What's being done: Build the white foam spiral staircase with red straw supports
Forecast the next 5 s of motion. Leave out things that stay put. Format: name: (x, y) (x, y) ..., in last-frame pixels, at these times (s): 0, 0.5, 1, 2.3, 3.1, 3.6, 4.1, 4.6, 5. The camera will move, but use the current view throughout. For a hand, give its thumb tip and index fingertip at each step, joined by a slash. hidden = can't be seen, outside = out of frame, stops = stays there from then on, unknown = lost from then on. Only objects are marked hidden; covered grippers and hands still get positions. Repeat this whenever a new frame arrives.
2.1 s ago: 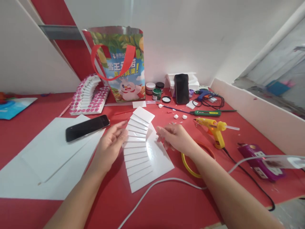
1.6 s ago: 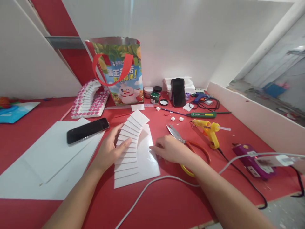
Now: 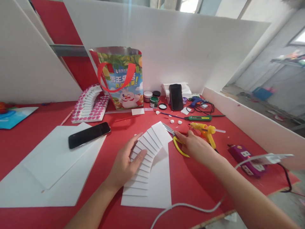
white foam spiral staircase on base: (147, 167) (149, 165) (157, 163) (143, 156) (143, 157) (143, 157) (131, 156) (133, 154) (128, 153)
thin red straw: (123, 120) (123, 120) (126, 119) (134, 120) stops
left hand: (145, 149)/(141, 134) (145, 152)/(141, 136) (143, 166)/(141, 144) (138, 142)/(132, 132) (137, 142)/(132, 130) (131, 136)/(130, 133) (122, 132)/(121, 131) (138, 149)/(120, 128) (131, 148)/(117, 126)
right hand: (184, 143)/(176, 132) (167, 113)/(165, 111) (135, 115)/(133, 116) (161, 112)/(165, 126) unknown

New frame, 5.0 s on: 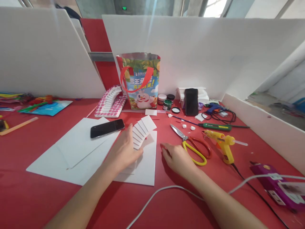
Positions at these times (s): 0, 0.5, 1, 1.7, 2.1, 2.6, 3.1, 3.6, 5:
white foam spiral staircase on base: (137, 151) (132, 151) (132, 151) (132, 151) (132, 151) (120, 144) (99, 143) (82, 141) (82, 141)
black smartphone with silver edge: (107, 128) (111, 127) (114, 127) (138, 114) stops
left hand: (140, 146)/(131, 124) (118, 130)/(111, 119) (117, 131)/(114, 116) (139, 118)/(138, 103) (129, 125)/(119, 115) (122, 138)/(106, 120) unknown
right hand: (165, 149)/(162, 148) (164, 151)/(161, 149) (164, 152)/(162, 152) (164, 151)/(161, 147) (164, 151)/(161, 146) (164, 151)/(161, 144) (164, 151)/(161, 145) (182, 106)/(185, 101) (186, 79)/(187, 87)

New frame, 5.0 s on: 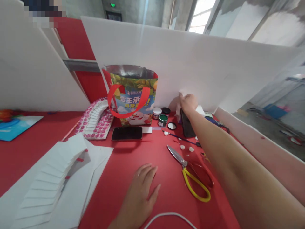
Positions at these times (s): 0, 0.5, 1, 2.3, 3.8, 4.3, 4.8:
stack of white tissues: (187, 104) (173, 134) (142, 199) (144, 200) (152, 172) (151, 173) outside
white tissue sheet: hidden hidden hidden hidden hidden (150, 163) (123, 164)
left hand: (155, 183)/(157, 169) (156, 184)/(156, 168) (142, 179)/(151, 167) (134, 161)/(154, 167) (138, 176)/(142, 164) (137, 175)/(142, 164) (109, 166)/(110, 166)

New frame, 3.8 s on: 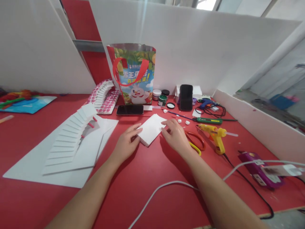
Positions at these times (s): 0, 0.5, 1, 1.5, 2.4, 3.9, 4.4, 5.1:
stack of white tissues: (152, 129) (151, 130) (146, 149) stops
white tissue sheet: hidden (151, 127) (129, 120) (145, 133) (151, 130) (153, 141) (152, 142) (151, 135)
left hand: (141, 135)/(144, 130) (140, 133)/(144, 129) (117, 119)/(118, 121) (125, 121)/(127, 119) (143, 134)/(129, 112) (135, 136)/(138, 134) (139, 136)/(136, 137) (142, 134)/(138, 130)
right hand: (163, 128)/(160, 125) (160, 130)/(158, 127) (157, 126)/(164, 109) (158, 129)/(160, 120) (160, 132)/(160, 112) (167, 132)/(166, 132) (165, 131)/(164, 132) (162, 135)/(163, 130)

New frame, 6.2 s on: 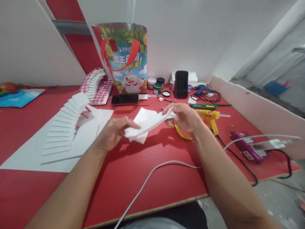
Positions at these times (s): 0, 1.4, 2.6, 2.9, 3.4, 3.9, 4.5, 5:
scissors with yellow and red handles: (181, 129) (181, 129) (173, 140) (167, 137) (166, 135) (166, 135) (177, 118) (177, 116)
stack of white tissues: (142, 125) (157, 113) (158, 118) stops
white tissue sheet: (150, 124) (133, 117) (143, 123) (144, 126) (143, 126) (140, 132) (126, 130) (133, 132)
left hand: (133, 122)/(137, 128) (136, 120)/(133, 123) (147, 123)/(144, 127) (150, 126)/(149, 129) (150, 126)/(148, 128) (149, 127)/(148, 129) (137, 119)/(134, 124) (139, 121)/(131, 109)
right hand: (169, 110)/(165, 114) (152, 130)/(144, 127) (169, 152)/(172, 143) (161, 148)/(163, 141) (159, 147)/(163, 140) (157, 146)/(165, 142) (165, 120)/(174, 124) (166, 115)/(173, 118)

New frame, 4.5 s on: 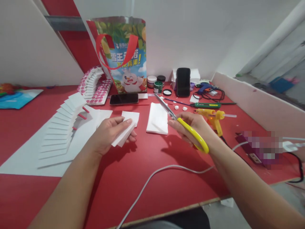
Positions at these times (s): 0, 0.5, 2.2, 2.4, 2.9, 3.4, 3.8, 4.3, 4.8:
scissors with yellow and red handles: (179, 120) (180, 116) (188, 111) (183, 117) (180, 123) (177, 118) stops
white tissue sheet: (123, 133) (132, 134) (138, 152) (138, 152) (138, 152) (138, 152) (133, 149) (130, 137) (133, 142)
white tissue sheet: hidden hidden hidden hidden hidden (158, 118) (158, 118) (159, 118) (167, 102)
left hand: (135, 120)/(133, 125) (138, 122)/(130, 109) (203, 186)/(197, 190) (167, 131)/(159, 125) (158, 136)/(156, 130) (153, 135)/(149, 131) (149, 140)/(145, 141) (141, 122)/(138, 121) (145, 122)/(142, 114)
right hand: (165, 122)/(175, 125) (167, 116)/(174, 119) (174, 110)/(181, 115) (179, 118)/(183, 117) (179, 124)/(183, 123) (163, 126)/(162, 127) (163, 126)/(163, 127) (162, 126)/(161, 128) (178, 100)/(176, 103)

